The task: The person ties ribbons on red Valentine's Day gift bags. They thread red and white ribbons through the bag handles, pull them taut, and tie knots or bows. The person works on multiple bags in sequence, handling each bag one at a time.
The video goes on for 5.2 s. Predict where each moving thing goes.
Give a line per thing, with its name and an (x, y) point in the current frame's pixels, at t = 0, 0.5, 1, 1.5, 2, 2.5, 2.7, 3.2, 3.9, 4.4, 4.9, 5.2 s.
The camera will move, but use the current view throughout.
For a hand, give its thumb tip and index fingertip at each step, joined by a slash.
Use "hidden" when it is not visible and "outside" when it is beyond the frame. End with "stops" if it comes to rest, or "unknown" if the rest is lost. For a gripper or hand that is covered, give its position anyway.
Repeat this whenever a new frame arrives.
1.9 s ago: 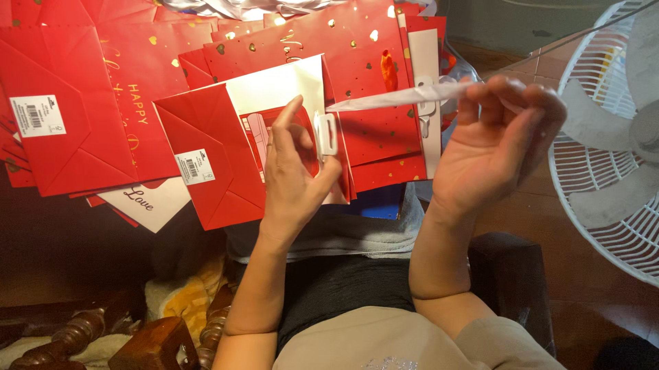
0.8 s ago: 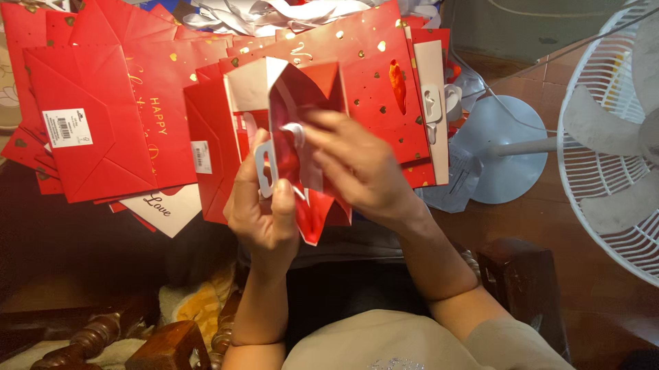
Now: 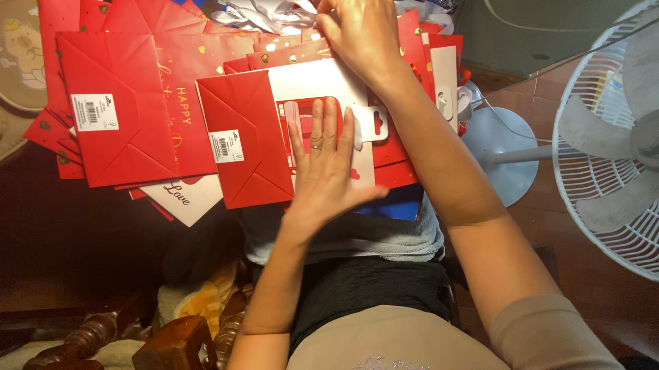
white "Packed with Love" gift bag: (283, 134) (279, 140) (284, 125) (288, 107) (288, 107) (287, 108) (284, 108) (274, 110) stops
white satin ribbon: hidden (398, 44) (456, 144) (438, 132) (424, 108) (446, 135) (445, 113) (440, 119) (321, 129) (310, 126) (309, 128) (301, 125)
left hand: (381, 192)/(344, 110) (318, 192)/(329, 165) unknown
right hand: (317, 17)/(324, 6) (428, 46)/(426, 44) (499, 122)/(492, 119) (476, 119)/(471, 117) (380, 166)/(378, 163) (427, 137)/(438, 135) (380, 127)/(388, 119) (354, 135)/(356, 130) (354, 139)/(356, 131) stops

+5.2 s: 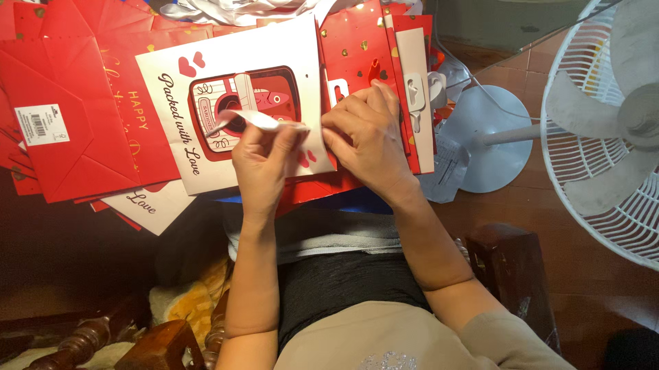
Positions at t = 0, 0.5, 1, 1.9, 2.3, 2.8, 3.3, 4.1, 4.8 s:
white "Packed with Love" gift bag: (233, 106) (238, 105) (242, 103) (244, 110) (246, 109) (243, 114) stops
white satin ribbon: (263, 120) (254, 129) (233, 215) (297, 176) (298, 177) (301, 178) (297, 176) (297, 174) (304, 175)
left hand: (286, 127)/(288, 125) (264, 130)/(270, 128) (190, 255)/(192, 235) (286, 99)/(289, 88) (296, 104)/(292, 92) (297, 110)/(294, 96) (296, 107)/(282, 85) (288, 100)/(279, 76) (301, 97)/(293, 84)
right hand: (322, 133)/(324, 126) (317, 130)/(327, 119) (321, 115)/(332, 111) (329, 125)/(333, 107) (327, 126)/(330, 108) (327, 127)/(331, 112) stops

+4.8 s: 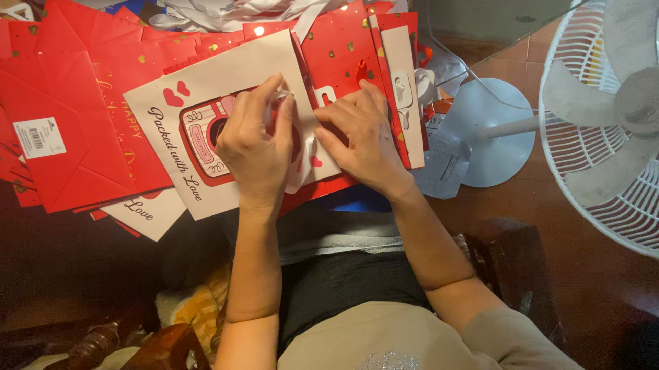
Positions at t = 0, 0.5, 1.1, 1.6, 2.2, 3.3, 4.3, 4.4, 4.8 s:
white satin ribbon: (295, 177) (298, 176) (293, 164) (291, 159) (289, 86) (297, 92) (297, 105) (298, 104) (330, 88)
left hand: (290, 100)/(281, 88) (291, 103)/(287, 89) (287, 104)/(284, 89) (281, 104)/(278, 89) (270, 104)/(268, 91) (292, 110)/(287, 120) (306, 122)/(286, 102) (305, 123)/(282, 98) (330, 129)/(291, 89)
right hand: (317, 133)/(319, 117) (313, 125)/(309, 117) (302, 102)/(306, 70) (315, 90)/(318, 86) (358, 87)/(363, 85) (339, 87)/(337, 80) (317, 93)/(325, 89) (324, 93)/(329, 87) (350, 87)/(347, 80)

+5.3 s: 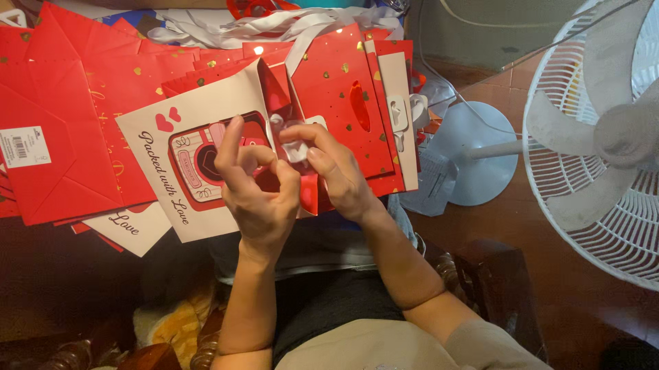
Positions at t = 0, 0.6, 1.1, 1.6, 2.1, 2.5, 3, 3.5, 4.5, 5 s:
white "Packed with Love" gift bag: (214, 154) (244, 151) (246, 149) (272, 132) (271, 129) (323, 115) stops
red "Happy Valentine's Day" gift bag: (87, 137) (87, 137) (87, 137) (87, 137) (87, 137) (87, 137) (40, 127) (232, 126) (225, 131) (227, 129)
white satin ribbon: (288, 144) (291, 155) (350, 122) stops
left hand: (282, 160)/(237, 124) (289, 175)/(254, 145) (305, 167)/(275, 129) (309, 130)/(285, 92) (199, 177)/(193, 134) (189, 189)/(176, 143) (127, 138)/(122, 127) (270, 165)/(268, 149) (296, 129)/(281, 114) (294, 133)/(281, 115)
right hand: (315, 154)/(289, 136) (343, 172)/(334, 148) (337, 155)/(348, 105) (330, 119)/(336, 76) (292, 126)/(286, 89) (290, 130)/(284, 92) (290, 132)/(284, 95) (307, 134)/(306, 81) (311, 126)/(307, 78) (314, 27)/(306, 14)

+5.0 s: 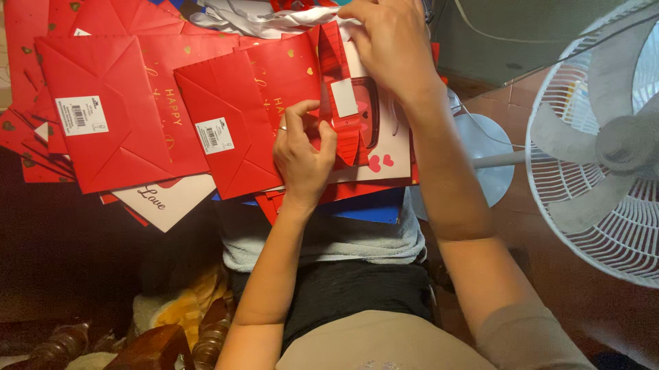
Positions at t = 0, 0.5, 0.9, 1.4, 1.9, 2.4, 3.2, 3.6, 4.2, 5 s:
white satin ribbon: (340, 18) (337, 63) (334, 102) (320, 131) (363, 136) (371, 151) (384, 175) (375, 189) (374, 201) (322, 139)
left hand: (324, 122)/(313, 104) (327, 120)/(317, 101) (345, 129)/(343, 114) (313, 124)/(312, 117) (301, 116)/(298, 108) (268, 122)/(251, 107) (361, 134)/(329, 86) (321, 137)/(321, 129) (326, 142)/(322, 131) (331, 142)/(324, 134)

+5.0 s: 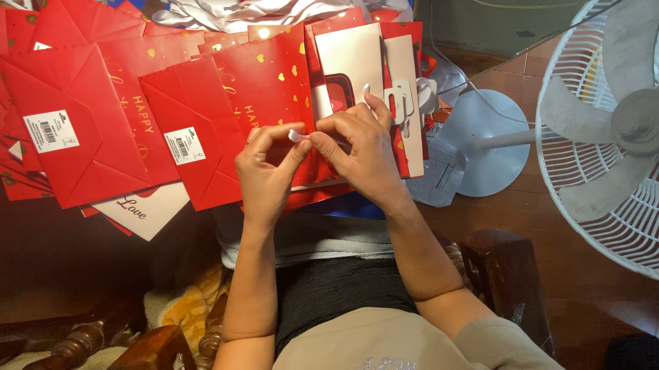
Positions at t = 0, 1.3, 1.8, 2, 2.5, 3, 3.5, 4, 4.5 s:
white satin ribbon: (299, 137) (248, 168) (186, 172) (282, 189) (292, 190) (299, 182) (302, 177) (302, 184) (302, 183)
left hand: (309, 139)/(301, 131) (228, 168)/(233, 161) (73, 158)/(63, 142) (227, 123)/(221, 101) (289, 100)/(287, 90) (288, 90)/(284, 74) (293, 96)/(290, 84) (289, 92)/(284, 85) (283, 92)/(282, 80)
right hand: (310, 138)/(320, 131) (327, 124)/(332, 122) (334, 123)/(339, 120) (332, 122)/(337, 119) (332, 125)/(330, 107) (316, 105)/(318, 61) (315, 102)/(317, 64) (316, 102)/(312, 70) (315, 101)/(310, 69)

